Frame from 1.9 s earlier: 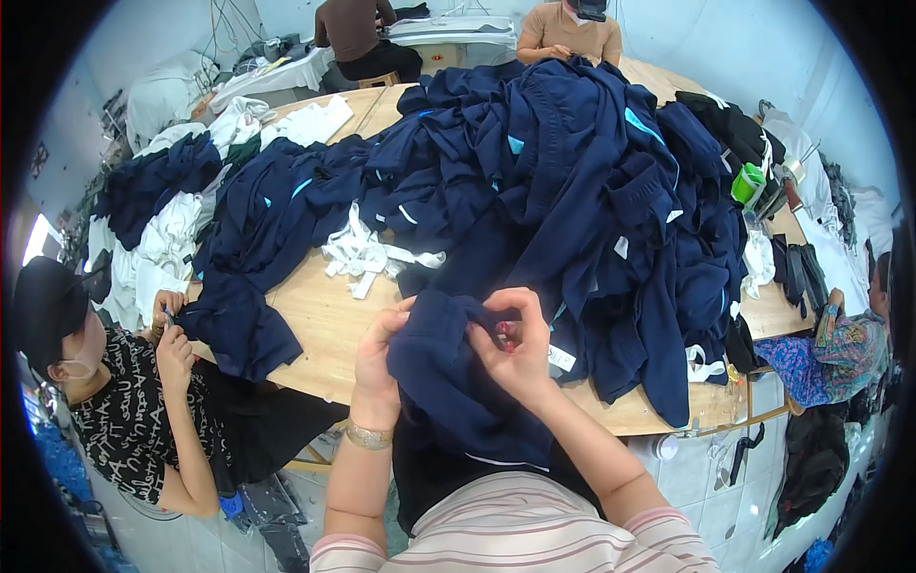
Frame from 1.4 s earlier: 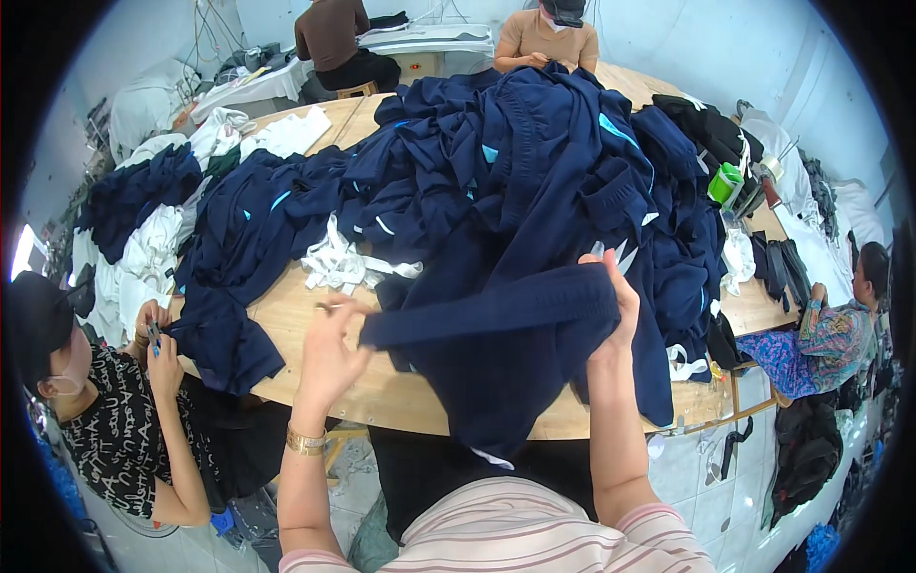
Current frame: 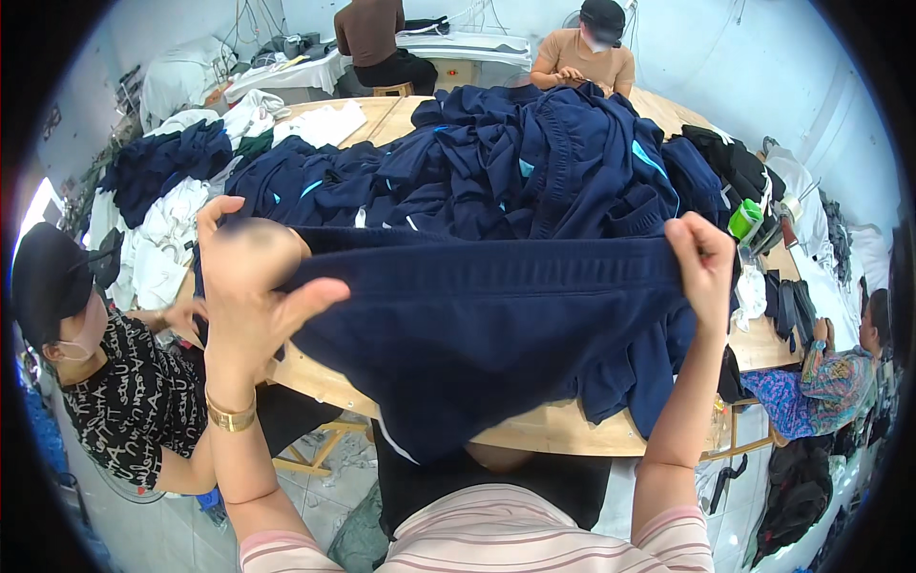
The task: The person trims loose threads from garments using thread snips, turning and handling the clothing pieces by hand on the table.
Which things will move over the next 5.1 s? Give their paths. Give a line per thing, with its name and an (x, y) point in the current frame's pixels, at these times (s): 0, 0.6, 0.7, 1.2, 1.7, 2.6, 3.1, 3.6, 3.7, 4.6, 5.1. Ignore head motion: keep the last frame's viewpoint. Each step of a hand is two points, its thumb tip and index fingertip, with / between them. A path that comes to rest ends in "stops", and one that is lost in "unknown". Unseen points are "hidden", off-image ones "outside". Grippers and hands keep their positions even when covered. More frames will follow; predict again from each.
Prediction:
navy shorts with white stripe: (465, 322) (455, 357) (468, 366) (456, 370) (445, 318) (435, 378) (427, 373) (416, 371) (414, 368) (422, 375) (423, 379)
red-handled thread snips: (608, 272) (565, 288) (553, 299) (560, 343) (581, 269) (545, 425) (540, 427) (476, 393) (435, 385) (426, 381) (448, 403)
left hand: (358, 290)/(295, 274) (396, 305)/(374, 289) (458, 318)/(452, 289) (375, 314)/(357, 328) (314, 299)/(272, 272) (459, 459)/(455, 453) (400, 419)/(433, 422) (366, 404)/(377, 390) (376, 413)/(376, 400) (401, 434)/(393, 406) (414, 455)/(428, 466)
right hand: (670, 220)/(677, 245) (536, 294)/(539, 307) (527, 301)/(530, 319) (533, 354)/(548, 354) (567, 271)/(565, 253) (533, 418)/(532, 407) (529, 423)/(530, 412) (456, 397)/(467, 382) (431, 386)/(442, 369) (408, 396)/(420, 400) (436, 407)/(449, 408)

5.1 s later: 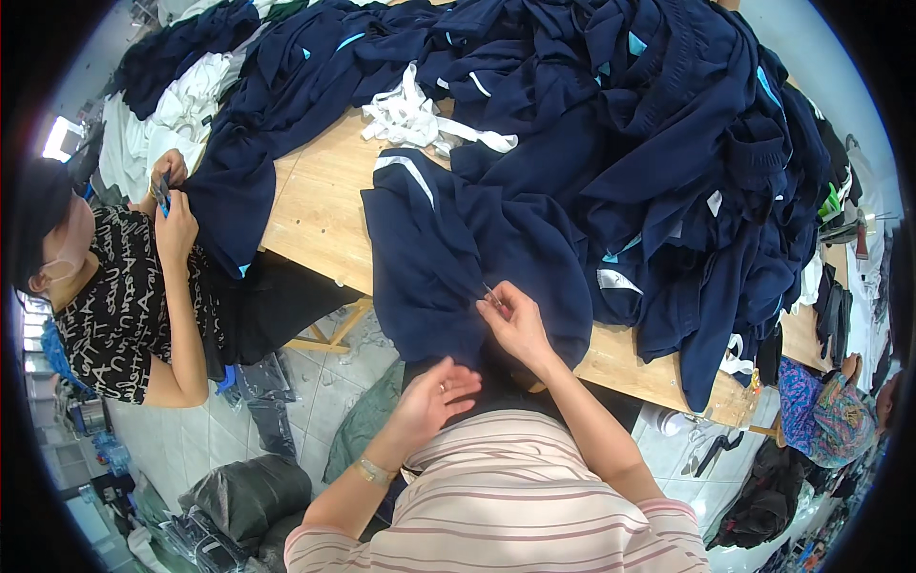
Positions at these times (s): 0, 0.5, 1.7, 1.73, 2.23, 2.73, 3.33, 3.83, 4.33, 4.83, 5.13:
navy shorts with white stripe: (469, 265) (475, 270) (496, 283) (500, 281) (500, 286) (507, 274) (508, 288) (534, 302) (521, 298) (514, 294) (522, 300)
red-handled thread snips: (494, 299) (493, 322) (565, 290) (578, 283) (597, 281) (599, 284) (545, 290) (593, 272) (614, 267) (623, 250) (635, 291)
left hand: (443, 356)/(457, 371) (386, 198)/(370, 199) (530, 349)/(532, 331) (528, 344)/(529, 324) (552, 376)/(548, 367) (508, 281)/(531, 276) (503, 283)/(519, 280) (538, 282)/(529, 238) (470, 217)/(460, 252) (471, 212)/(452, 246) (471, 297)/(453, 301)
right hand: (479, 302)/(493, 305) (475, 319)/(488, 318) (541, 294)/(547, 295) (553, 285)/(555, 290) (578, 271)/(574, 270) (582, 277)/(574, 272) (549, 293)/(541, 255) (568, 269)/(558, 292) (579, 263)/(577, 269) (594, 248)/(594, 257) (606, 289)/(611, 297)

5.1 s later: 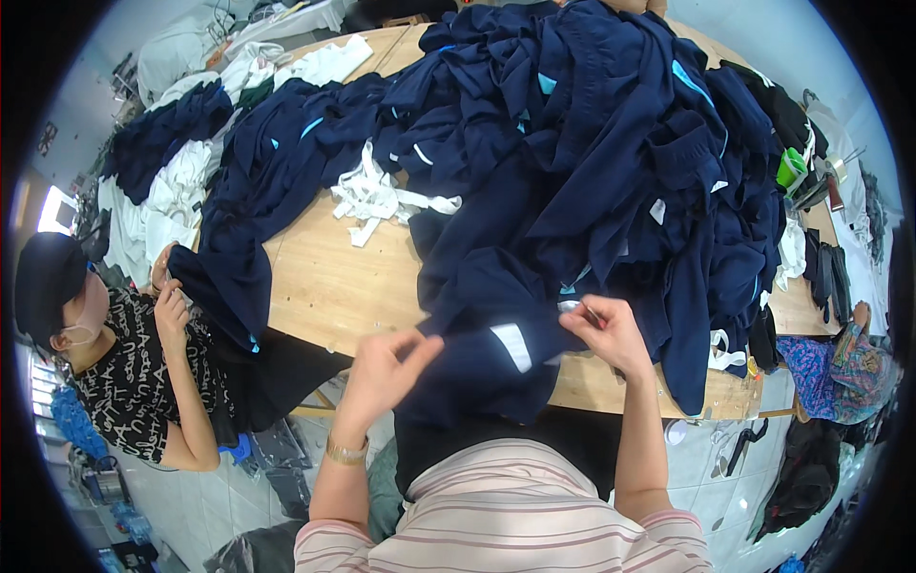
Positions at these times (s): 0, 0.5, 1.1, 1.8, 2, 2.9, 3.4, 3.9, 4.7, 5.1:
navy shorts with white stripe: (484, 344) (480, 350) (475, 342) (483, 330) (479, 323) (479, 319) (480, 318) (481, 314) (483, 315) (479, 325)
red-handled thread snips: (593, 315) (529, 327) (568, 368) (588, 327) (553, 317) (521, 338) (552, 340) (534, 338) (539, 335) (528, 354)
left hand: (436, 348)/(422, 354) (458, 368)/(437, 352) (515, 400)/(528, 399) (463, 330)/(481, 333) (463, 325)/(482, 322) (486, 335)/(490, 314) (478, 332)/(493, 320) (471, 326)/(487, 332) (476, 333)/(495, 323) (501, 346)/(510, 356)
right hand: (563, 319)/(571, 325) (515, 332)/(530, 323) (554, 365)/(556, 355) (562, 331)/(560, 336) (536, 336)/(536, 325) (520, 349)/(532, 337) (527, 346)/(542, 328) (524, 351)/(541, 343) (524, 348)/(545, 342) (531, 346)/(539, 333)

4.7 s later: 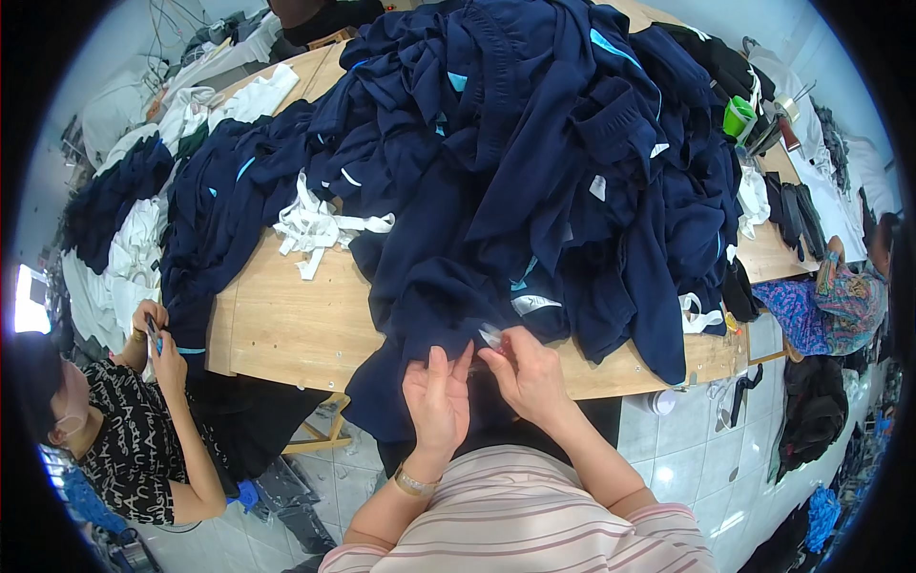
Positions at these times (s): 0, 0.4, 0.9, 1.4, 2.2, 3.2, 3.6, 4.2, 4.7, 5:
navy shorts with white stripe: (432, 329) (431, 340) (454, 351) (450, 357) (451, 359) (498, 390) (501, 352) (495, 355) (414, 325) (428, 334)
red-handled thread snips: (494, 338) (485, 360) (530, 294) (520, 289) (587, 328) (769, 241) (763, 216) (750, 175) (668, 186) (558, 280)
left hand: (427, 350)/(445, 336) (457, 356)/(469, 364) (457, 354)/(437, 325) (413, 326)/(429, 330) (401, 307)/(395, 313) (328, 267)/(336, 277) (183, 324)/(204, 318) (407, 323)/(401, 310) (353, 398)/(340, 380) (464, 426)/(450, 411)
right hand: (480, 355)/(502, 345) (488, 351)/(490, 339) (489, 327)/(511, 319) (477, 320)/(505, 311) (540, 374)/(569, 352) (748, 248)/(736, 187) (715, 153)/(714, 124) (730, 164)/(732, 167) (636, 175)/(656, 185) (517, 296)/(542, 291)

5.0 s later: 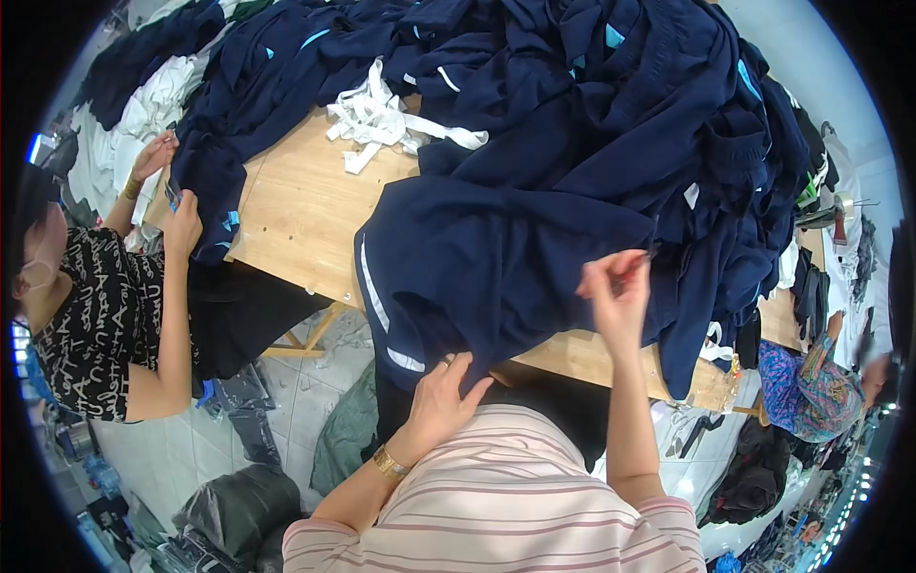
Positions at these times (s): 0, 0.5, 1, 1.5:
navy shorts with white stripe: (479, 272) (484, 263) (494, 257) (514, 270)
red-handled thread snips: (634, 265) (512, 296) (513, 324) (570, 280)
left hand: (482, 379)/(472, 359) (420, 300)/(406, 288) (468, 295)/(493, 300) (501, 293)/(498, 259)
right hand: (589, 265)/(614, 269) (480, 309)/(505, 300) (486, 313)/(514, 306) (530, 292)/(548, 297)

